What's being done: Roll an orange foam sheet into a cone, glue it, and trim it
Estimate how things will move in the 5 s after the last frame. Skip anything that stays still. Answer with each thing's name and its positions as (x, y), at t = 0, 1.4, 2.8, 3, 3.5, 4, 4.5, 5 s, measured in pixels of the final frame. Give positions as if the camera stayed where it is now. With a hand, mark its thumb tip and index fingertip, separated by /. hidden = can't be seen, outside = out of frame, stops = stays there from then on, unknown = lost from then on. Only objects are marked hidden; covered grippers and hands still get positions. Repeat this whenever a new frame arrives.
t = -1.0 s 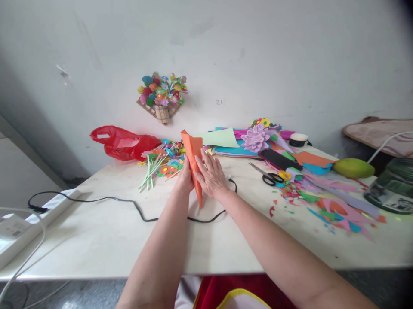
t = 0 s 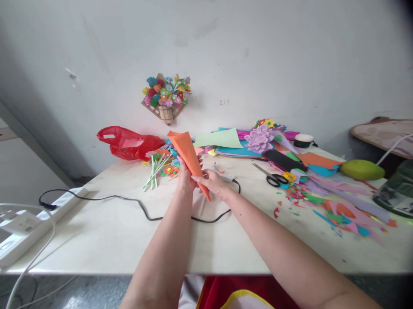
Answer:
orange foam cone: (188, 158) (190, 156) (201, 169) (201, 169) (202, 166) (196, 157) (206, 160) (208, 160)
right hand: (194, 175)/(198, 176) (209, 175)/(211, 166) (211, 176)/(204, 165) (212, 173)/(204, 167) (211, 171)/(204, 164) (216, 169)/(210, 158) (217, 171)/(213, 154) (220, 168)/(215, 153)

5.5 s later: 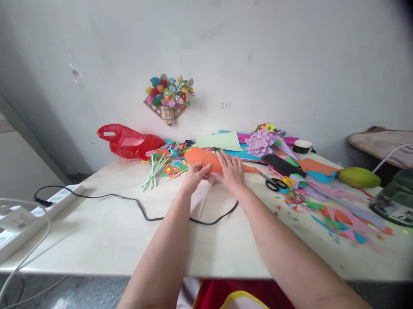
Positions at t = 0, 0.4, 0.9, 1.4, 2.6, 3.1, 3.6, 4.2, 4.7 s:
left hand: (213, 165)/(212, 166) (201, 161)/(200, 162) (204, 161)/(203, 162) (210, 165)/(209, 165) (198, 163)/(194, 163) (201, 164)/(200, 163) (202, 163)/(201, 160) (211, 169)/(209, 169) (206, 164)/(207, 161)
right hand: (222, 169)/(217, 153) (236, 159)/(239, 149) (220, 159)/(218, 170) (215, 163)/(217, 171) (236, 155)/(235, 161) (228, 158)/(228, 165) (215, 165)/(217, 169) (224, 163)/(223, 167) (245, 154)/(239, 162)

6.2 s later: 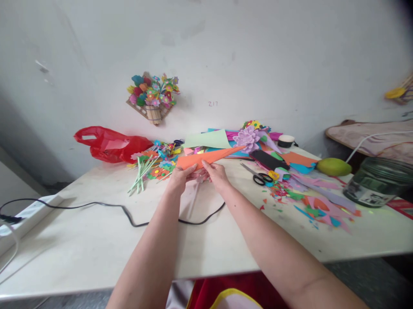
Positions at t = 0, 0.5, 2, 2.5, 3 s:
left hand: (196, 166)/(196, 166) (191, 164)/(190, 163) (196, 170)/(203, 168) (205, 167)/(206, 159) (185, 155)/(182, 157)
right hand: (203, 161)/(202, 170) (222, 155)/(217, 162) (204, 165)/(204, 170) (213, 165)/(209, 166) (212, 164)/(209, 168)

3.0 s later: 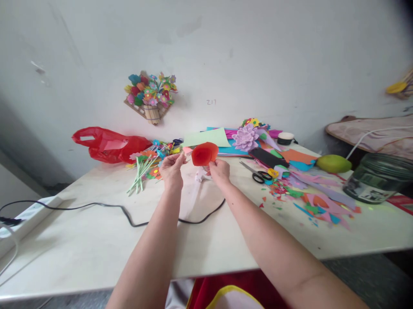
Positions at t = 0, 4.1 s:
orange foam cone: (205, 154) (190, 187)
left hand: (183, 154)/(180, 156) (167, 162)/(177, 165)

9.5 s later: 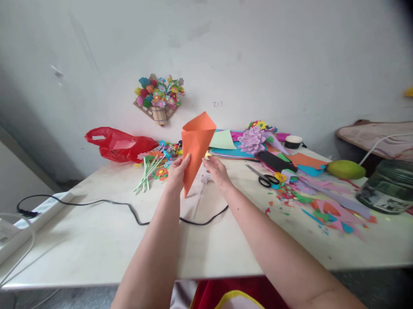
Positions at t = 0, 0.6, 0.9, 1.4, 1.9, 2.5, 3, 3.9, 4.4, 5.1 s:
orange foam cone: (196, 148) (203, 152) (200, 155) (197, 157) (187, 156) (183, 157) (183, 157) (186, 154) (183, 158) (187, 161)
black-handled scissors: (264, 179) (264, 179) (264, 179) (264, 179) (264, 179) (264, 179) (264, 179) (258, 169) (228, 168) (211, 172)
left hand: (190, 157)/(193, 156) (195, 159)/(201, 163) (190, 157)/(199, 157) (192, 159)/(202, 162) (178, 158)/(196, 162) (170, 159)/(191, 162) (172, 158)/(192, 162) (183, 158)/(193, 159) (183, 164)/(190, 165) (187, 169)/(192, 171)
right hand: (205, 158)/(205, 156) (203, 157)/(202, 155) (199, 156)/(198, 153) (197, 155)/(197, 160) (204, 155)/(199, 158) (214, 182)/(217, 176) (212, 174)/(216, 172) (258, 174)/(259, 171) (226, 170)/(222, 167) (212, 179)/(210, 178)

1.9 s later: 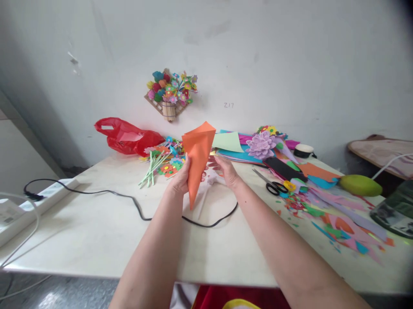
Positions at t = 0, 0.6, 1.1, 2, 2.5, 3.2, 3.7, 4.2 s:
black-handled scissors: (272, 185) (272, 185) (272, 185) (267, 175) (238, 171) (221, 174) (219, 174) (218, 173)
left hand: (188, 155)/(205, 162) (180, 156)/(200, 161) (181, 155)/(201, 161) (194, 156)/(202, 158) (192, 162)/(199, 164) (196, 168)/(201, 170) stops
right hand: (215, 155)/(209, 158) (221, 184)/(223, 178) (219, 175)/(223, 173) (267, 180)/(267, 177) (236, 172)/(231, 169) (221, 181)/(218, 179) stops

